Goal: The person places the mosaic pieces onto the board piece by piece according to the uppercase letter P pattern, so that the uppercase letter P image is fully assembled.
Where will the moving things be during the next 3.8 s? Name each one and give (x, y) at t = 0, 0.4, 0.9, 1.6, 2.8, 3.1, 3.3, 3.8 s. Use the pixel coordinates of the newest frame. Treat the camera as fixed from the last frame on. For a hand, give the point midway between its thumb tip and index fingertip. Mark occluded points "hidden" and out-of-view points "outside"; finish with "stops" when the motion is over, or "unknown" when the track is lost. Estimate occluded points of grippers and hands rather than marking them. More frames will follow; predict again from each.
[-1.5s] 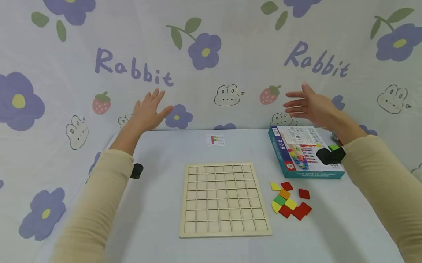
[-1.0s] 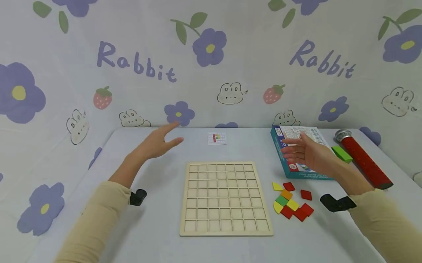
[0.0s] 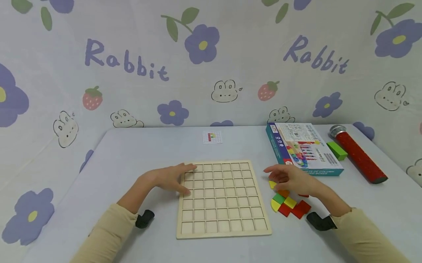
yellow quarter-circle tile: (272, 185) (272, 185) (274, 183) (267, 169) (230, 170) (227, 173) stops
right hand: (267, 175) (267, 177) (268, 176) (263, 165) (232, 165) (229, 168) (229, 167) (239, 160)

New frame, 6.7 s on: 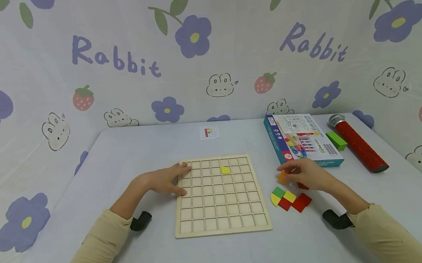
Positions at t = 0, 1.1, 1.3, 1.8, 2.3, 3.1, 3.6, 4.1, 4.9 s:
orange square tile: (284, 178) (260, 168) (255, 166) (237, 166) (224, 167) (217, 169) stops
right hand: (277, 171) (261, 162) (256, 160) (239, 161) (227, 162) (220, 163) (221, 159) (249, 158) (288, 165)

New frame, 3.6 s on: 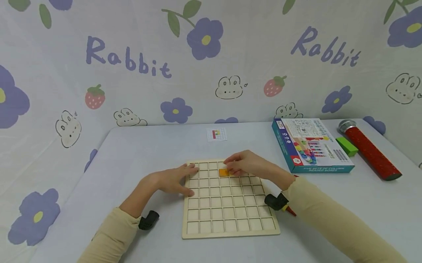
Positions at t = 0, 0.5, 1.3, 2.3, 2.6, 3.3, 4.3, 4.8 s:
red square tile: (313, 190) (313, 190) (313, 190) (315, 187) (314, 181) (284, 175) (240, 170) (225, 170)
right hand: (229, 161) (257, 161) (296, 169) (301, 180) (302, 177) (279, 169) (242, 165) (228, 164)

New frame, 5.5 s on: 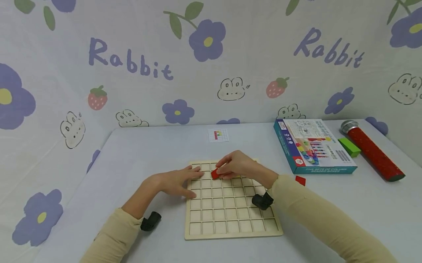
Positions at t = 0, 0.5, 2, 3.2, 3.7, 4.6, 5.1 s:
red square tile: (316, 206) (316, 206) (316, 206) (323, 208) (326, 207) (299, 188) (274, 186)
right hand: (220, 166) (222, 165) (272, 167) (309, 197) (313, 199) (294, 182) (272, 180)

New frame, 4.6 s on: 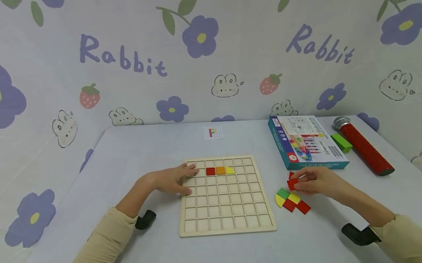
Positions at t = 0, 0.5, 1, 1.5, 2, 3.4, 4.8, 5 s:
red square tile: (293, 184) (268, 183) (241, 179) (222, 179) (212, 179) stops
right hand: (288, 178) (265, 177) (242, 173) (225, 172) (216, 173) (275, 159) (284, 171) (282, 173)

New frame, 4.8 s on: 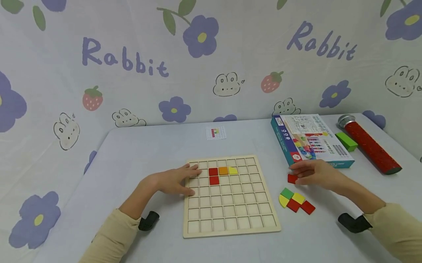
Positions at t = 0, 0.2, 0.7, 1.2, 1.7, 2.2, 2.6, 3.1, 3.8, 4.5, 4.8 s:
red square tile: (293, 179) (292, 179) (293, 178) (285, 174) (266, 179) (240, 185) (225, 188) (216, 189) stops
right hand: (287, 171) (286, 172) (285, 174) (281, 168) (264, 173) (242, 178) (228, 179) (219, 182) (221, 178) (246, 177) (260, 174)

